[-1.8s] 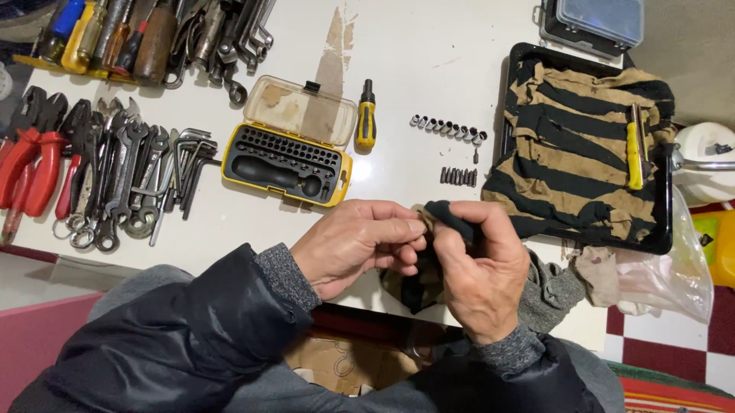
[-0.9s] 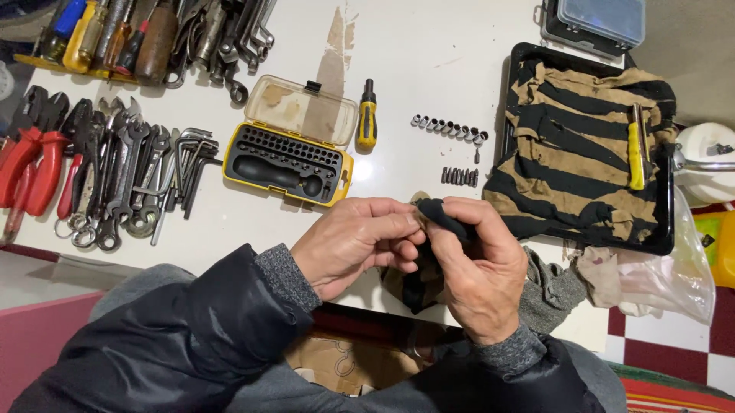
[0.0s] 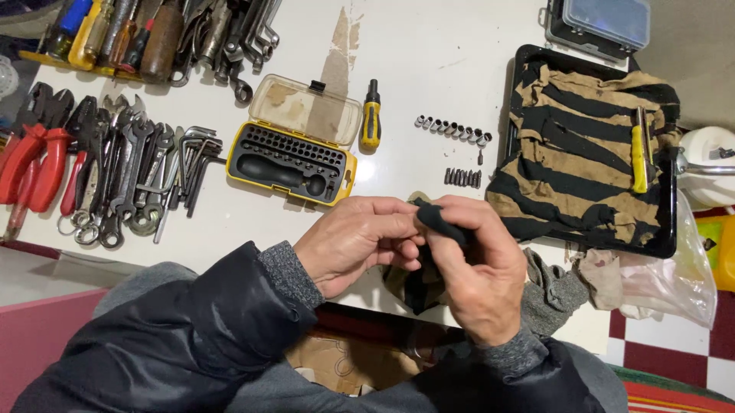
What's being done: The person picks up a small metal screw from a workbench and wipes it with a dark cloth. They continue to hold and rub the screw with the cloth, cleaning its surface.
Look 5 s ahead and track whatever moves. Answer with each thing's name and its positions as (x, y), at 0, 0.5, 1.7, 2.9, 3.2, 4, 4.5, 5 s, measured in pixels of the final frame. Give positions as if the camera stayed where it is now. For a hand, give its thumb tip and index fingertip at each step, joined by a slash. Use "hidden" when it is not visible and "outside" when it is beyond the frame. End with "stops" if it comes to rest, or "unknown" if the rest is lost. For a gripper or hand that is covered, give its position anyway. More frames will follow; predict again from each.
right hand: (433, 228)/(434, 218) (435, 232)/(434, 221) (439, 228)/(438, 217) (451, 222)/(457, 210) (443, 225)/(451, 210) (448, 233)/(445, 222) stops

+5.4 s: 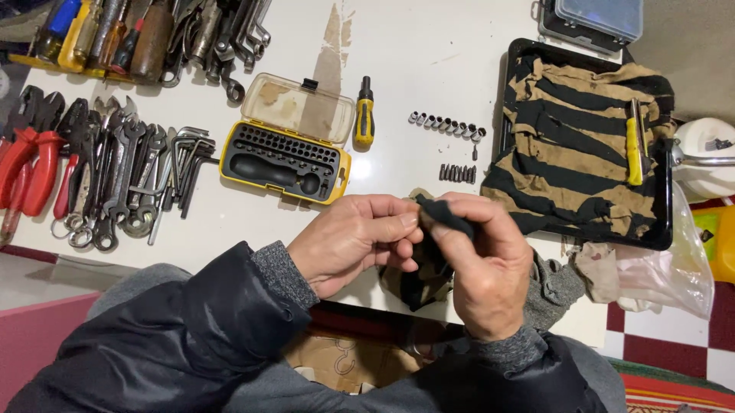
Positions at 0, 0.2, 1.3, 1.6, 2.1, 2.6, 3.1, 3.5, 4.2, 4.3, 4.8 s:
right hand: (442, 227)/(442, 213) (441, 230)/(438, 216) (443, 221)/(447, 203) (438, 231)/(432, 216) (435, 228)/(431, 218) (437, 227)/(433, 218) (445, 224)/(449, 208) (449, 219)/(458, 206) (429, 222)/(428, 211) (436, 221)/(437, 210) (437, 221)/(436, 215)

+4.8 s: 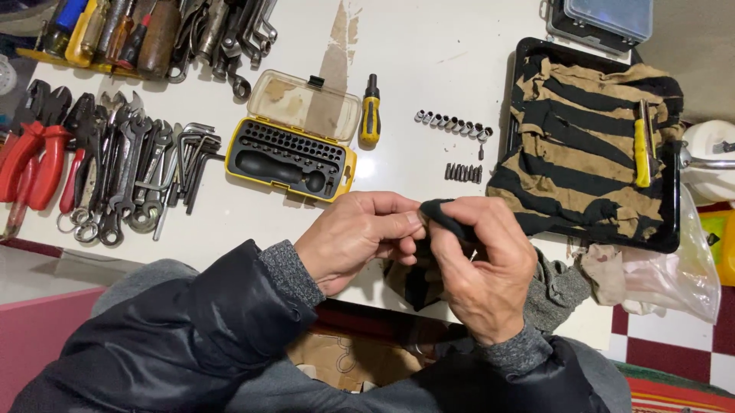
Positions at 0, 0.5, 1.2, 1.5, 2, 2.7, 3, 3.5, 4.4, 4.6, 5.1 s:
right hand: (443, 219)/(442, 213) (449, 211)/(451, 204) (436, 220)/(433, 210) (455, 217)/(460, 200) (455, 218)/(458, 202) (441, 229)/(437, 215) (450, 223)/(455, 204) (444, 225)/(446, 211) (451, 217)/(455, 203) (451, 218)/(453, 200) (443, 225)/(446, 210)

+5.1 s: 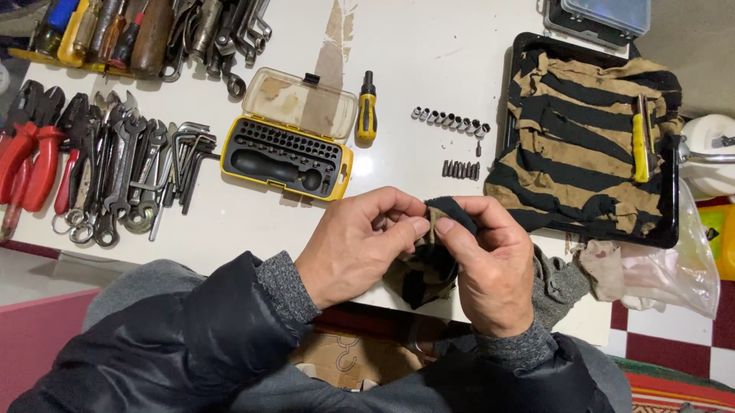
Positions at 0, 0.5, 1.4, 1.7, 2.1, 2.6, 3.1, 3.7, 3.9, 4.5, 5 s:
black and tan striped cloth: (431, 250) (428, 251) (425, 252) (422, 254) (424, 255) (436, 257) (441, 265) (434, 266) (428, 271) stops
left hand: (423, 225)/(426, 221) (412, 217)/(415, 216) (415, 225)/(410, 227) (417, 222)/(417, 233) (417, 227)/(416, 233) (427, 230)/(430, 236) (436, 252)/(428, 253) (418, 263)/(423, 271) (420, 260)/(418, 260) (403, 247)/(408, 252) (407, 244)/(411, 250)
right hand: (441, 223)/(445, 207) (435, 223)/(433, 219) (432, 231)/(433, 220) (434, 236)/(433, 216) (434, 239)/(435, 227) (449, 244)/(444, 229) (448, 260)/(465, 251) (430, 272)/(432, 262) (433, 268)/(436, 258) (433, 258)/(431, 243) (423, 254)/(420, 238)

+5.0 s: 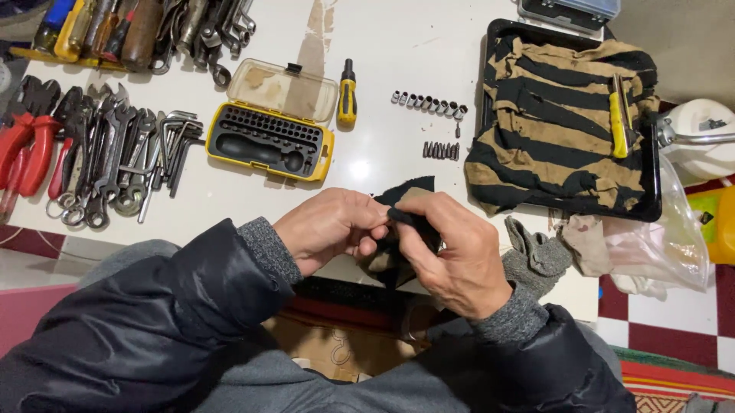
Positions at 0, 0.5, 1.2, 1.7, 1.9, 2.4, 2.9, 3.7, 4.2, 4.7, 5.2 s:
left hand: (386, 218)/(391, 226) (391, 218)/(392, 230) (395, 218)/(393, 226) (385, 209)/(392, 217) (388, 214)/(394, 219) (393, 211)/(393, 217) (387, 228)/(392, 235) (397, 213)/(401, 218) (395, 209)/(398, 216) stops
right hand: (396, 219)/(391, 202) (401, 227)/(398, 215) (410, 233)/(408, 223) (434, 200)/(432, 177) (411, 211)/(404, 191) (407, 225)/(409, 207) (404, 233)/(401, 217) (412, 217)/(406, 201) (411, 216)/(411, 198) (414, 220)/(415, 199) (416, 215)/(416, 193)

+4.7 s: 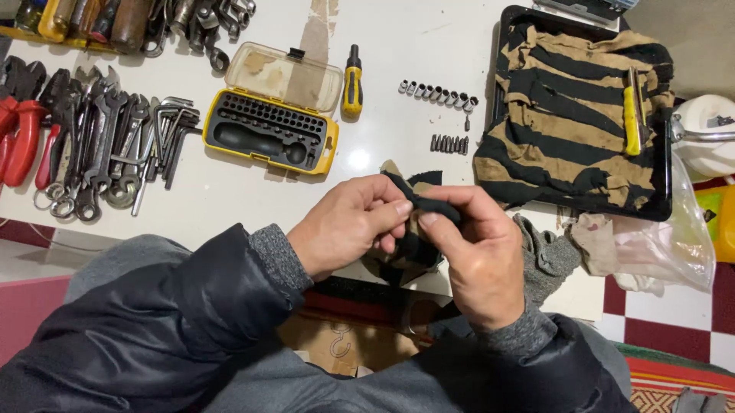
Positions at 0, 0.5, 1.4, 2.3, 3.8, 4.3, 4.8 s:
left hand: (407, 207)/(410, 216) (405, 203)/(408, 214) (403, 200)/(407, 204) (403, 209)/(406, 223) (407, 202)/(413, 199) (413, 211)/(418, 210) (413, 212)/(419, 209)
right hand: (423, 218)/(424, 197) (424, 213)/(425, 190) (432, 216)/(431, 197) (421, 223)/(421, 210) (448, 203)/(447, 178) (436, 209)/(430, 187) (432, 207)/(426, 186)

